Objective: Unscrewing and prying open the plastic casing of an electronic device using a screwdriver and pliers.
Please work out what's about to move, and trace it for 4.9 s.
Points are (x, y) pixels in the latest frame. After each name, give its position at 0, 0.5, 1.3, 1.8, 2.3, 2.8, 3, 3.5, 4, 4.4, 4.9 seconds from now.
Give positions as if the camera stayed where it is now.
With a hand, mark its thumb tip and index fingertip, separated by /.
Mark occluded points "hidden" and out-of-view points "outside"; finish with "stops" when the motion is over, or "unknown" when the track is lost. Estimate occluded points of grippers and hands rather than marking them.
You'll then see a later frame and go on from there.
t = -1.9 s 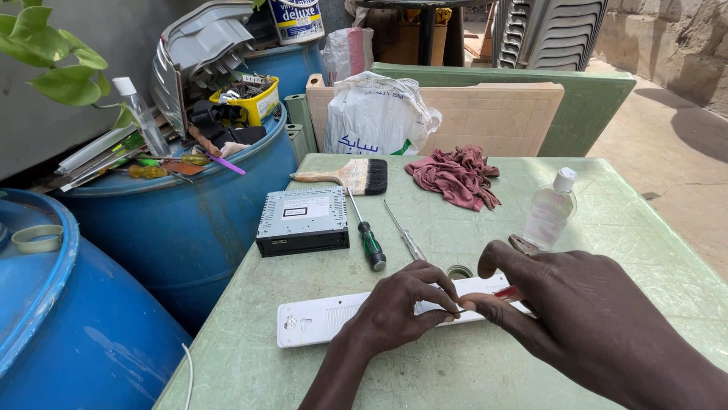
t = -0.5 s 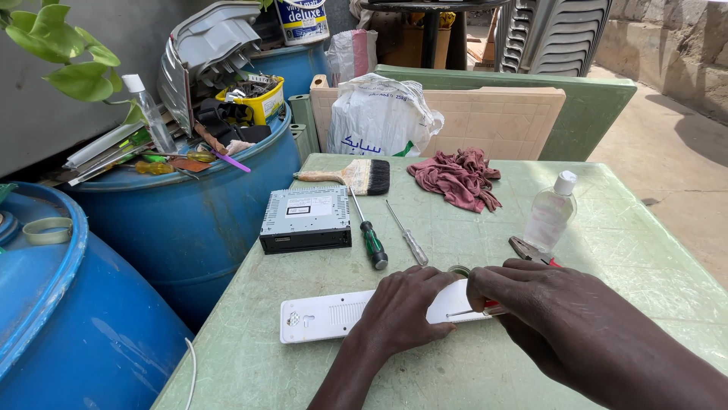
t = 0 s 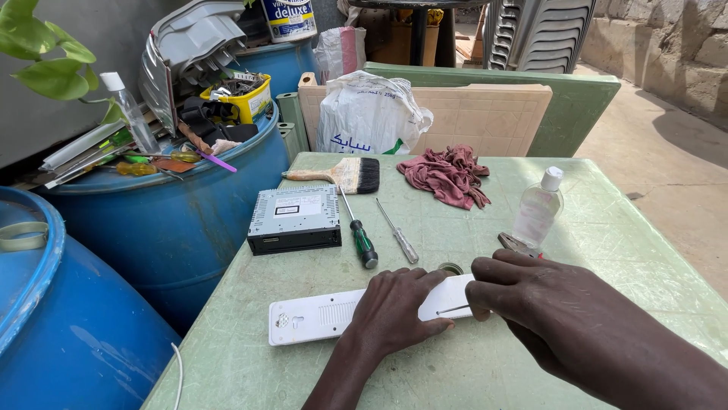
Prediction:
red-handled screwdriver: (480, 304) (579, 266) (552, 286) (543, 290) (552, 293) (555, 293) (556, 299) (556, 291) (539, 283) stops
left hand: (450, 325)/(450, 274) (444, 335)/(452, 285) (440, 328)/(454, 276) (440, 331)/(448, 280) (441, 331)/(451, 277) (442, 333)/(449, 278) (469, 317)/(459, 280) (509, 288)/(523, 288) (518, 289)/(497, 288) (507, 286)/(517, 283) (505, 285)/(513, 282)
right hand: (488, 301)/(487, 322) (593, 269)/(586, 273) (551, 281)/(570, 311) (552, 300)/(547, 308) (554, 298)/(560, 284) (561, 299)/(599, 307) (562, 305)/(567, 314) (556, 289)/(586, 308) (516, 290)/(511, 287) stops

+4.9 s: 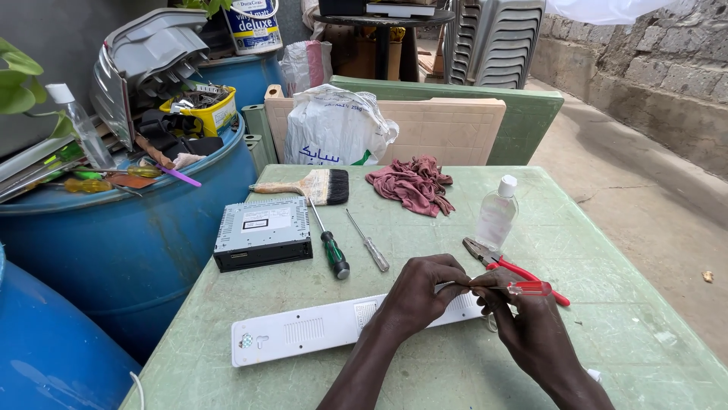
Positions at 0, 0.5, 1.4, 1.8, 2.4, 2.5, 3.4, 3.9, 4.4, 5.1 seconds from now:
red-handled screwdriver: (500, 288) (510, 285) (508, 304) (508, 311) (514, 307) (514, 310) (515, 311) (516, 317) (519, 314) (537, 305)
left hand: (470, 289)/(476, 285) (467, 289)/(475, 286) (459, 295)/(467, 290) (461, 298)/(470, 291) stops
right hand: (480, 292)/(472, 291) (527, 278)/(558, 316) (507, 299)/(544, 322) (520, 320)/(516, 324) (516, 316)/(542, 325) (524, 321)/(521, 323) (519, 322)/(559, 329) (515, 328)/(541, 317) (527, 327)/(534, 294) (548, 319)/(539, 317)

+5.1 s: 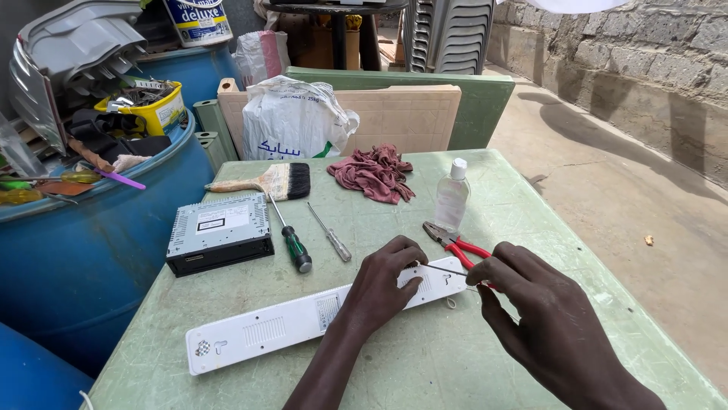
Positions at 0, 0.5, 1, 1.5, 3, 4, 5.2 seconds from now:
red-handled screwdriver: (473, 277) (471, 277) (467, 275) (456, 283) (483, 306) (528, 298) (519, 304)
left hand: (417, 280)/(426, 266) (417, 280)/(427, 267) (415, 279)/(424, 272) (416, 280)/(423, 273) (422, 281)/(400, 280) (426, 285)/(403, 277) (426, 301)/(409, 276)
right hand: (484, 289)/(475, 287) (480, 288)/(474, 286) (470, 284)/(469, 285) (455, 285)/(465, 285) (491, 312)/(485, 314) (533, 310)/(526, 300) (525, 313)/(516, 311)

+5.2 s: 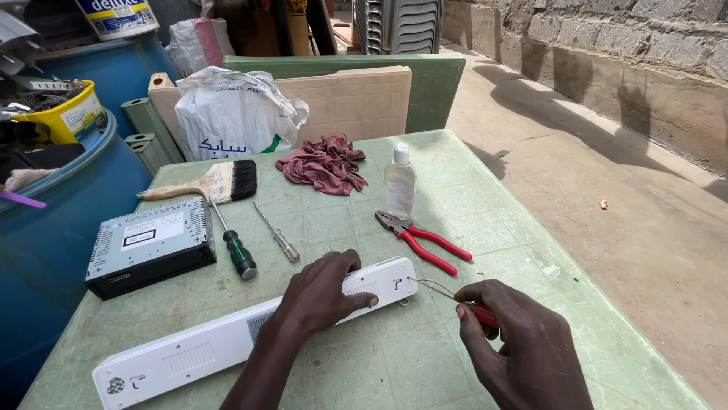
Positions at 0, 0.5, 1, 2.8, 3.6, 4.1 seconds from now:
red-handled screwdriver: (458, 301) (469, 333) (493, 352) (445, 375) (445, 360) (450, 361)
left hand: (374, 302)/(356, 277) (374, 303)/(363, 271) (381, 320)/(382, 295) (387, 301)/(377, 270) (384, 305)/(375, 282) (388, 303)/(373, 281)
right hand: (465, 311)/(457, 309) (477, 339)/(468, 340) (504, 350)/(495, 348) (454, 378)/(420, 355) (452, 374)/(419, 357) (452, 377)/(442, 360)

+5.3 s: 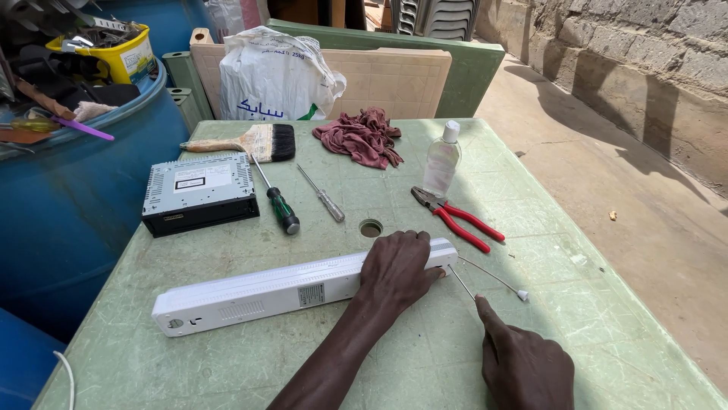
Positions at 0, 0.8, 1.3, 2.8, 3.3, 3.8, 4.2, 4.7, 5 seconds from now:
long white plastic electronic device: (309, 286) (309, 286) (310, 285) (319, 288) (307, 279) (310, 276) (306, 276) (310, 271) (311, 268)
red-handled screwdriver: (481, 307) (478, 307) (482, 321) hidden hidden (510, 321) (538, 292) (525, 219) (506, 223)
left hand: (445, 272)/(420, 252) (441, 270)/(422, 251) (442, 269)/(425, 244) (436, 264)/(421, 243) (420, 241)/(403, 252) (429, 250)/(415, 237) (429, 270)/(420, 231) stops
right hand: (494, 336)/(478, 296) (492, 331)/(475, 296) (478, 323)/(452, 307) unknown

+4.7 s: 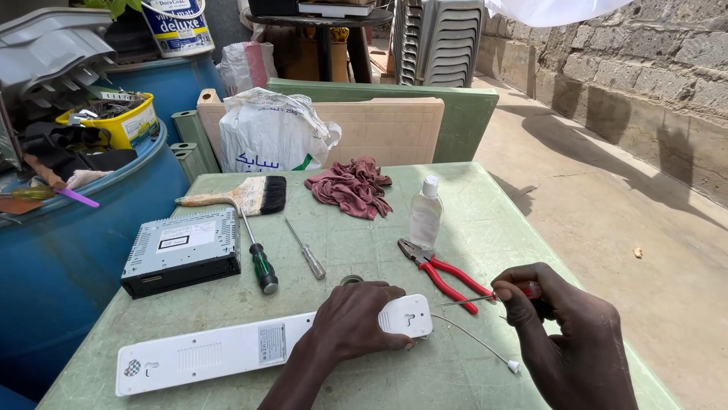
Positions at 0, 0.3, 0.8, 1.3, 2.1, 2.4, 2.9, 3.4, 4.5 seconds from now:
red-handled screwdriver: (494, 297) (475, 299) (471, 303) (456, 319) (460, 322) (446, 326) (442, 331) (451, 332) (485, 353)
left hand: (409, 344)/(404, 297) (410, 341)/(404, 296) (410, 343)/(404, 296) (409, 343)/(404, 296) (418, 334)/(436, 311) (429, 323)/(426, 324) (433, 331)/(436, 315) (430, 326)/(421, 326) (366, 347)/(377, 292)
right hand: (500, 288)/(500, 298) (480, 292)/(479, 296) (470, 299)/(469, 295) (442, 327)/(442, 329) (441, 333)/(461, 315) (467, 340)/(442, 330) (447, 333)/(438, 321) (454, 340)/(473, 335) (485, 362)/(503, 365)

